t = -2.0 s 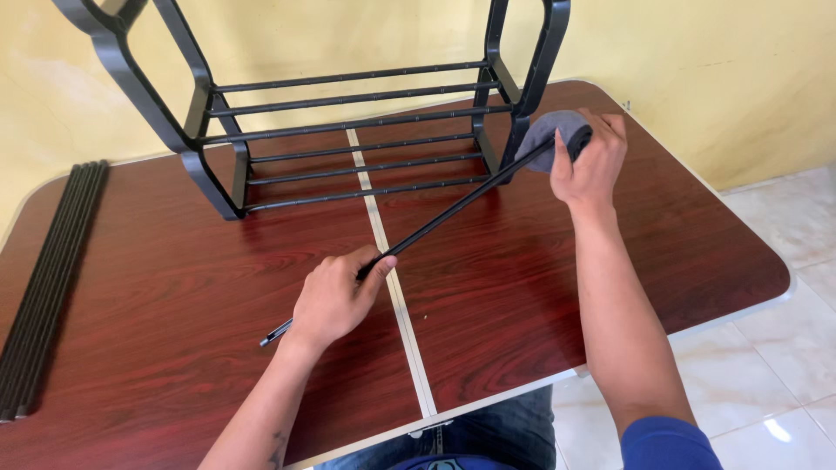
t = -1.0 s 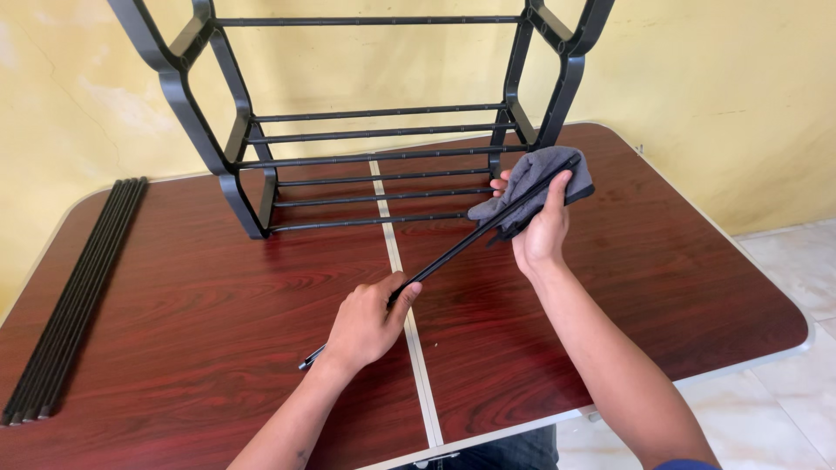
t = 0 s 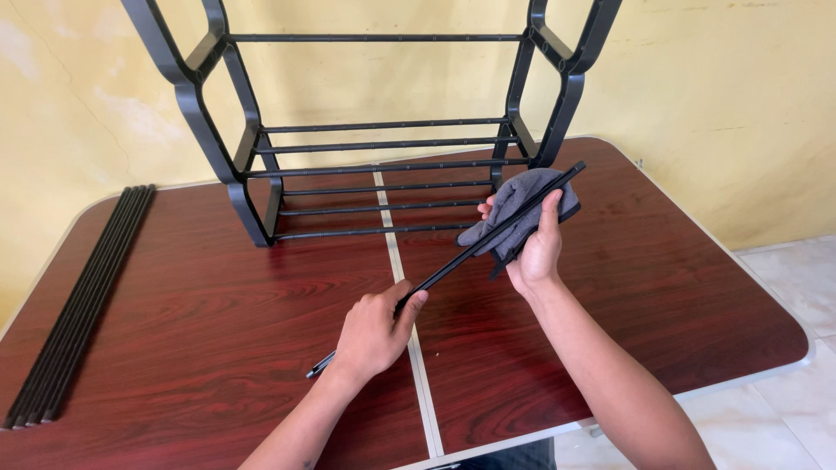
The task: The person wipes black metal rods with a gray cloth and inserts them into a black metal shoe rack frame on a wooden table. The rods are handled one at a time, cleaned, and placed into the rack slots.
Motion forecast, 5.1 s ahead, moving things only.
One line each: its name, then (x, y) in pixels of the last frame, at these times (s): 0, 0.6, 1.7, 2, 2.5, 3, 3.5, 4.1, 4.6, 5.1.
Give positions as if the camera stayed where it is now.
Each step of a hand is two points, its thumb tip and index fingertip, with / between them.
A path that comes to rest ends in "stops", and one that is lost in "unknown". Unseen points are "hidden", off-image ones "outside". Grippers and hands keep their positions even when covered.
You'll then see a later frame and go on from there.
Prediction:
black metal rod: (447, 269) (449, 268) (580, 238) (624, 213) (616, 202) (616, 203) (592, 197) stops
gray cloth: (522, 211) (524, 212) (602, 224) (618, 213) (598, 213) (596, 216) (568, 216) (567, 214) (568, 215) (559, 219)
left hand: (425, 294)/(413, 312) (426, 292)/(414, 305) (536, 277)/(553, 241) (543, 275)/(568, 242) (527, 270)/(553, 236) (529, 272)/(549, 239) (528, 257)/(538, 232) (523, 264)/(533, 249) (521, 263)/(531, 243) (518, 260)/(526, 235)
right hand: (564, 193)/(500, 196) (568, 193)/(506, 195) (609, 211)/(580, 208) (637, 197)/(607, 195) (616, 197)/(593, 198) (616, 200)/(587, 199) (586, 204)/(564, 211) (586, 201)/(562, 205) (587, 200)/(563, 200) (569, 208)/(546, 208)

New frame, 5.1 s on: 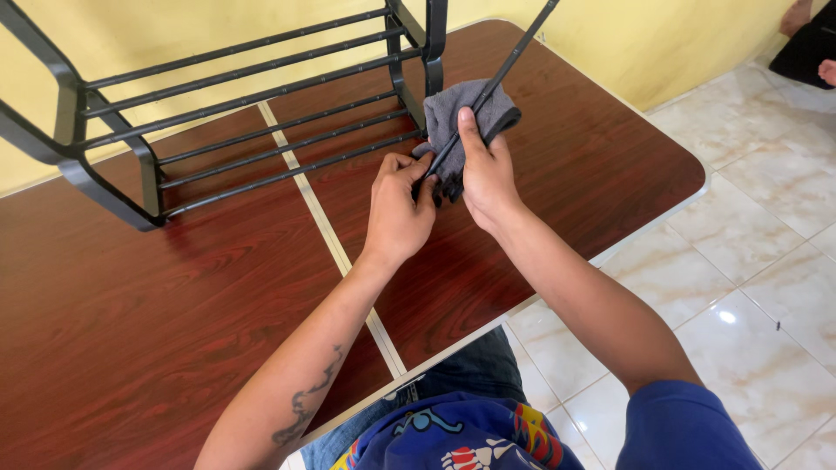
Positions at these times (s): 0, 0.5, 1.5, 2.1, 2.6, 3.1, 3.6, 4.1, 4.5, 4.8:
black metal rod: (486, 93) (504, 90) (502, 86) (504, 78) (508, 73) (498, 94) (499, 92) (497, 98) stops
gray cloth: (464, 124) (518, 77) (508, 79) (505, 78) (491, 97) (503, 85) (498, 92) stops
left hand: (431, 180)/(433, 150) (433, 183)/(437, 160) (437, 177)/(440, 156) (439, 175)/(438, 156) (444, 179)/(437, 162) (450, 179)/(440, 157) (450, 180)/(437, 167) (445, 183)/(432, 170) stops
right hand: (470, 109)/(449, 115) (539, 40)/(515, 47) (525, 51)/(500, 56) (519, 48)/(492, 59) (505, 67)/(476, 81) (527, 52)/(493, 64) (513, 57)/(479, 76) (520, 58)/(487, 71) (518, 59)/(486, 68) (513, 63)/(482, 71)

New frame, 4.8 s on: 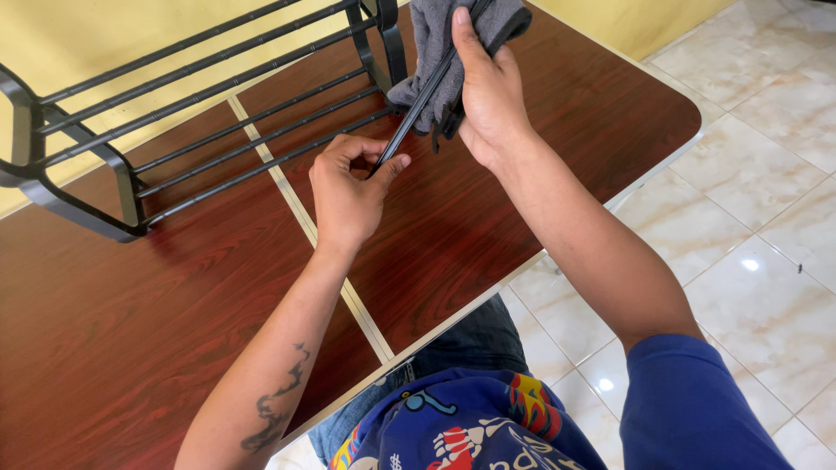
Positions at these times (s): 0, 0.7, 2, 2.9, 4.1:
black metal rod: (448, 60) (433, 67) (400, 74) (392, 68) (248, 215)
gray cloth: (452, 57) (433, 70) (398, 79) (389, 67) (324, 144)
left hand: (407, 159)/(394, 149) (404, 159)/(386, 149) (386, 164)/(364, 174) (373, 164)/(353, 176) (242, 228)/(220, 250)
right hand: (465, 16)/(435, 30) (440, 37)/(414, 49) (402, 43)/(377, 55) (395, 17)/(366, 37) (321, 165)/(301, 149)

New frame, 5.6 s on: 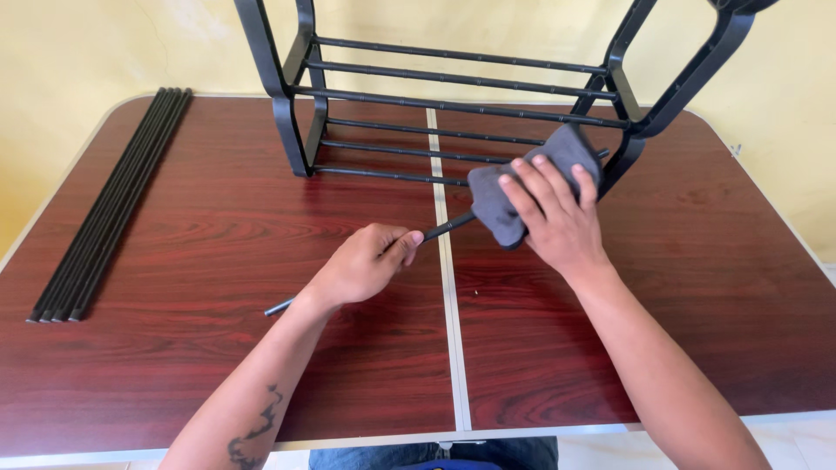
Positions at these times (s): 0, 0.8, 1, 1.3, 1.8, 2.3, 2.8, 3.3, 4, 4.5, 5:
black metal rod: (444, 228) (461, 244) (463, 226) (498, 206) (485, 239) (479, 241) (479, 246) (483, 244) (478, 243) (485, 248) (438, 237)
gray cloth: (533, 185) (589, 191) (651, 168) (567, 191) (619, 191) (551, 213) (588, 208) (597, 202) (545, 217) (578, 212) (659, 174)
left hand: (420, 234)/(399, 272) (437, 248)/(399, 286) (427, 237)/(395, 272) (441, 245)/(455, 207) (432, 270)/(470, 227) (434, 271)/(471, 225) (435, 277)/(471, 232) (436, 275)/(474, 230) (435, 277)/(468, 230) (444, 279)/(475, 233) (429, 246)/(420, 251)
right hand: (523, 202)/(504, 181) (573, 171)/(573, 175) (645, 142)/(670, 146) (590, 183)/(570, 163) (659, 162)/(631, 163) (587, 186)/(568, 191) (611, 192)/(599, 192) (617, 180)/(610, 181) (575, 197)/(560, 195) (603, 204)/(588, 195) (643, 201)/(664, 169)

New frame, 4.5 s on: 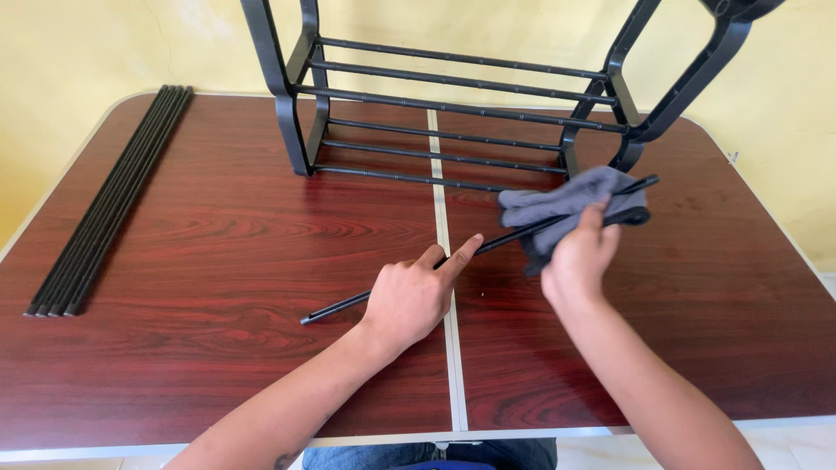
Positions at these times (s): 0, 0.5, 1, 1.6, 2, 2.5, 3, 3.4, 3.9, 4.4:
black metal rod: (483, 247) (438, 235) (441, 257) (420, 256) (449, 267) (471, 277) (452, 261) (461, 265) (438, 260) (453, 279)
gray cloth: (575, 211) (655, 174) (576, 201) (550, 221) (523, 242) (603, 206) (598, 193) (581, 219) (712, 196) (514, 253)
left hand: (443, 277)/(475, 231) (429, 244)/(420, 249) (451, 259)/(417, 278) (450, 260)/(413, 263) (455, 274)/(432, 277) (465, 272)/(433, 311) (442, 252)/(414, 289) (451, 259)/(421, 296) (440, 253)/(413, 293) (454, 274)/(430, 313)
right hand: (599, 204)/(584, 195) (639, 200)/(659, 169) (521, 207)/(533, 193) (513, 226)/(523, 225) (471, 260)/(491, 244) (551, 226)/(558, 219) (659, 167)/(607, 150) (670, 184)/(618, 190) (757, 216)/(725, 175) (471, 268)/(480, 247)

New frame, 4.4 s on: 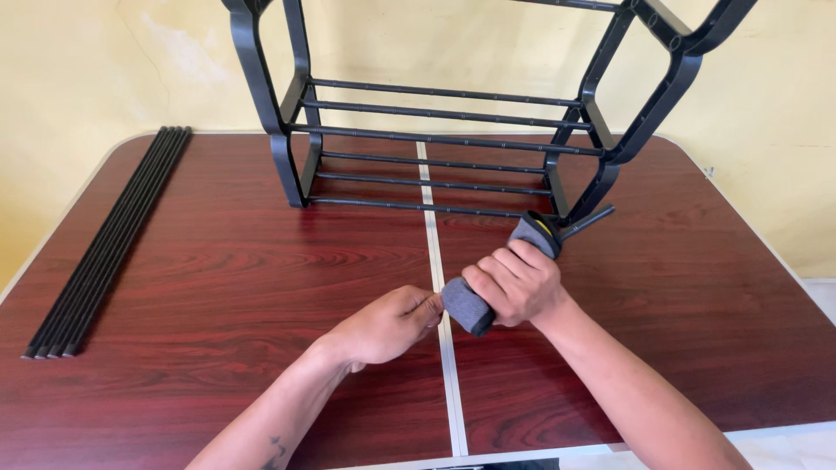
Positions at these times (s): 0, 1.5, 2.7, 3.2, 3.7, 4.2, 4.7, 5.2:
black metal rod: (444, 302) (632, 128) (590, 175) (628, 191) (640, 189) (593, 204) (595, 248) (579, 273)
gray cloth: (502, 274) (496, 264) (484, 268) (507, 266) (576, 229) (625, 249) (521, 308) (635, 259)
left hand: (445, 297)/(423, 336) (451, 285)/(449, 257) (462, 285)/(448, 283) (466, 282)/(445, 287) (474, 294)/(465, 280) (465, 294)/(457, 304) (487, 344)/(494, 366) (458, 312)/(438, 312)
right hand: (461, 290)/(469, 269) (514, 231)/(488, 240) (503, 236)/(474, 245) (558, 214)/(520, 237) (633, 202)/(587, 192) (558, 302)/(588, 243) (507, 292)/(512, 289) (614, 245)/(623, 237)

